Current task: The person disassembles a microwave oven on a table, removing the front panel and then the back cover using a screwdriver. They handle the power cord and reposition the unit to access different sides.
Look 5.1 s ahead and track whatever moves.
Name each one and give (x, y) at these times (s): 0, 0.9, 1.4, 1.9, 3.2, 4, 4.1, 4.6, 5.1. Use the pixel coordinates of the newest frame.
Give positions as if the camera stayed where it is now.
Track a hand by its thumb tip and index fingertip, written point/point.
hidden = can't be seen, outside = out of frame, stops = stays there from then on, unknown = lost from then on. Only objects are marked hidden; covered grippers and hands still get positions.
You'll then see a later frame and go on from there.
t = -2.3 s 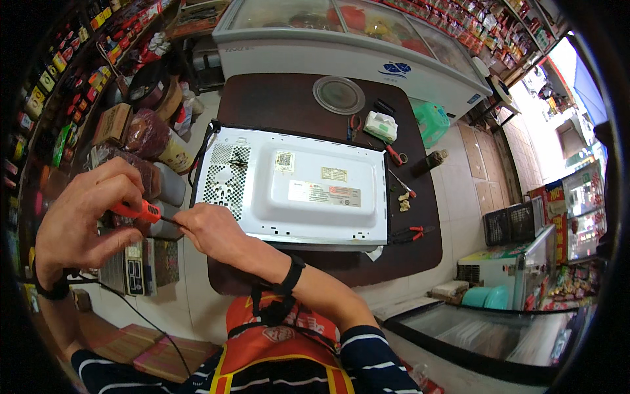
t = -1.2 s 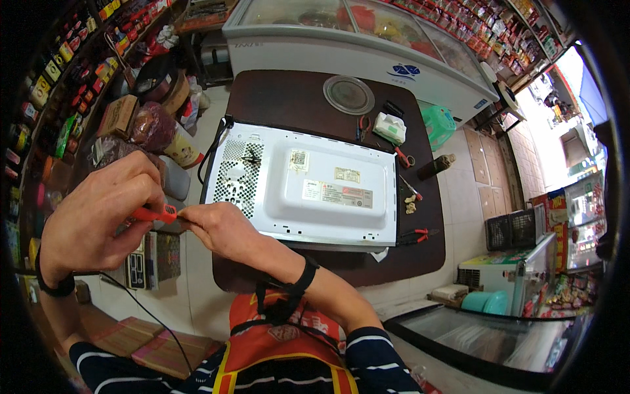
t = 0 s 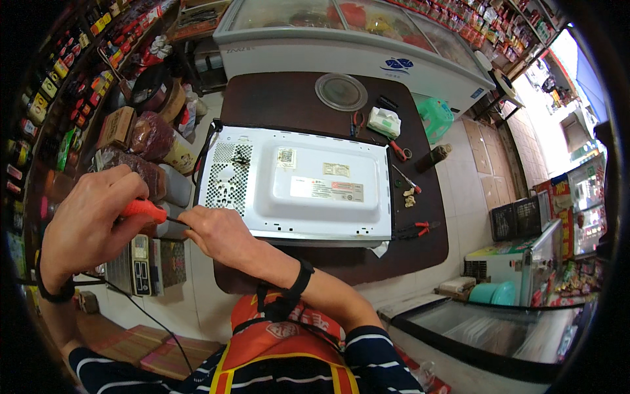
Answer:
orange-handled screwdriver: (154, 212) (155, 212) (144, 218) (146, 216) (148, 212) (151, 216) (150, 216) (144, 216) (135, 231)
left hand: (144, 223)/(135, 200) (143, 230)/(143, 206) (148, 231)/(130, 209) (147, 222)/(130, 204) (150, 224)/(138, 202) (147, 225)/(135, 204) (148, 226)/(136, 205) (144, 227)/(136, 209) (137, 251)/(118, 222)
right hand: (189, 233)/(186, 220) (233, 233)/(230, 219) (249, 240)/(244, 224) (251, 241)/(244, 226) (251, 239)/(245, 226) (253, 241)/(245, 225) (253, 241)/(246, 225) (264, 245)/(258, 232) (315, 248)/(312, 236)

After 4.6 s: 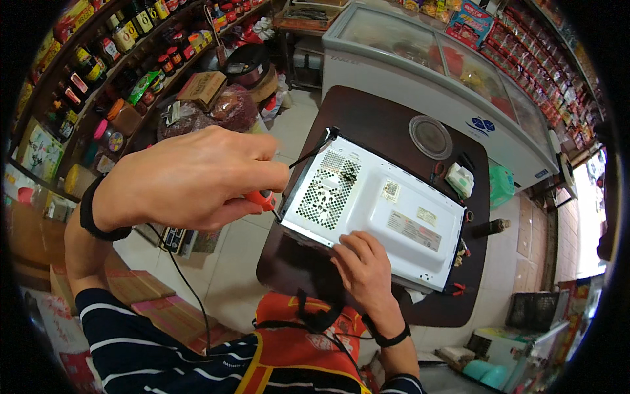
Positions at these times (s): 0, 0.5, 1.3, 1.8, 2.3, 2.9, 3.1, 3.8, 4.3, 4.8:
orange-handled screwdriver: (264, 200) (241, 209) (279, 230) (304, 239) (290, 243) (297, 242) (301, 241) (298, 236) (304, 222) (283, 214)
left hand: (256, 210)/(259, 189) (234, 230)/(224, 192) (281, 238)/(262, 215) (311, 246)/(293, 225) (297, 250)/(279, 228) (296, 247)/(277, 223) (299, 241)/(278, 220) (300, 229)/(274, 214) (305, 206)/(290, 200) (280, 196)/(271, 195)
right hand: (338, 259)/(340, 247) (379, 277)/(382, 266) (416, 284)/(418, 278) (415, 284)/(418, 278) (422, 286)/(428, 284) (429, 291)/(441, 285) (434, 295)/(447, 288) (423, 292)/(438, 277) (426, 291)/(440, 276) (426, 290)/(442, 272)

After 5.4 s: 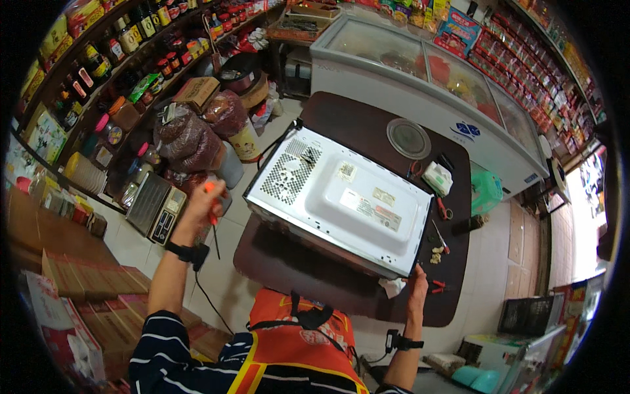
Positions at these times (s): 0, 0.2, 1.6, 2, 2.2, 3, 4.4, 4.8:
orange-handled screwdriver: (213, 217) (232, 231) (236, 212) (259, 238) (270, 236) (258, 226) (243, 221) (241, 220)
left hand: (220, 180)/(221, 188) (244, 197)/(249, 206) (260, 214)/(248, 192) (271, 232)/(271, 216) (270, 232)/(277, 219) (274, 224)/(266, 207) (258, 223)/(256, 210) (257, 223)/(255, 212)
right hand: (423, 272)/(412, 261) (428, 268)/(413, 252) (414, 279)/(414, 268) (410, 277)/(413, 264) (410, 276)/(411, 262) (411, 274)/(414, 260) (414, 272)/(411, 264) (402, 272)/(409, 260)

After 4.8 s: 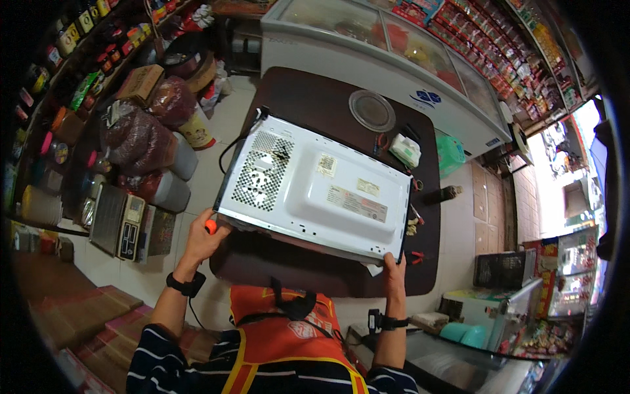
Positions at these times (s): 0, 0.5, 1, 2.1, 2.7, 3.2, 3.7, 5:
orange-handled screwdriver: (211, 227) (220, 235) (236, 241) (236, 246) (221, 245) (198, 240) (199, 248) (168, 249)
left hand: (229, 227)/(224, 214) (235, 236)/(228, 215) (246, 243)/(234, 217) (246, 246)/(238, 217) (236, 243)/(226, 221) (209, 239)/(196, 218) (212, 246)/(196, 231) (173, 249)/(165, 241)
right hand: (387, 253)/(390, 239) (399, 241)/(394, 231) (415, 239)/(404, 226) (423, 238)/(410, 233) (400, 246)/(389, 239) (381, 240)/(377, 225) (393, 214)/(391, 215) (244, 246)/(242, 244)

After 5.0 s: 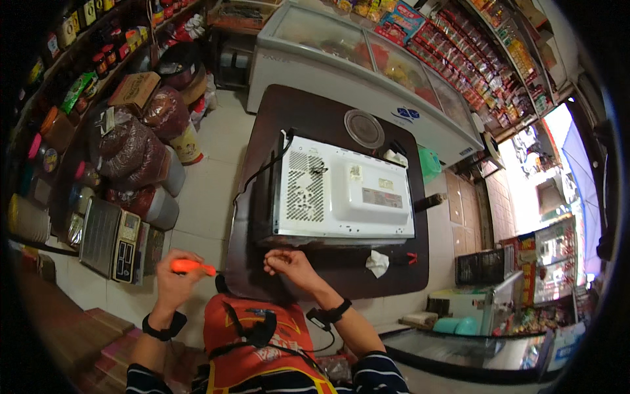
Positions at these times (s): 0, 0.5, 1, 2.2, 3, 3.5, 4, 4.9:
orange-handled screwdriver: (200, 268) (191, 254) (191, 256) (208, 247) (205, 239) (206, 240) (207, 240) (212, 239)
left hand: (206, 268)/(195, 260) (180, 256)/(175, 248) (183, 261)/(176, 250) (203, 251)/(200, 244) (195, 239)/(195, 226) (197, 242)/(196, 224) (197, 241)/(197, 223) (199, 240)/(197, 233)
right hand: (273, 258)/(268, 257) (273, 247)/(267, 245) (266, 248)/(261, 245) (271, 246)/(267, 241) (266, 243)/(261, 241) (264, 243)/(259, 241) (263, 243)/(258, 240) (255, 244)/(249, 240)

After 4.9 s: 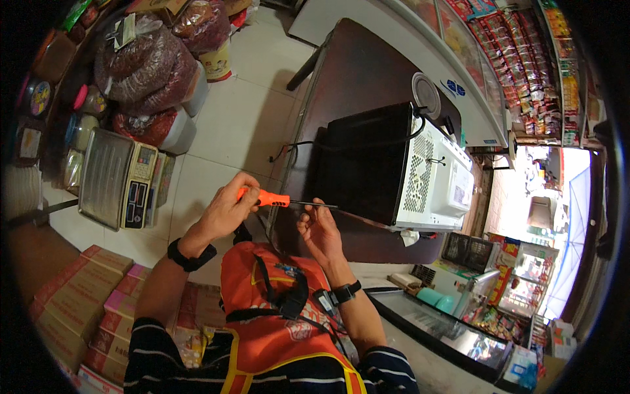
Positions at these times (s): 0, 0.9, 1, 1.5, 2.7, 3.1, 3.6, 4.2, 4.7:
left hand: (260, 200)/(256, 189) (263, 209)/(262, 183) (263, 208)/(261, 181) (264, 201)/(263, 183) (257, 203)/(255, 195) (261, 205)/(258, 186) (261, 201)/(257, 183) (260, 200)/(261, 196) (265, 202)/(264, 206)
right hand: (324, 208)/(314, 200) (323, 203)/(312, 202) (322, 203)/(312, 202) (323, 200)/(309, 194) (326, 196)/(309, 200) (319, 199)/(307, 207) (317, 201)/(308, 209) (316, 203)/(308, 201) (316, 222)/(306, 217)

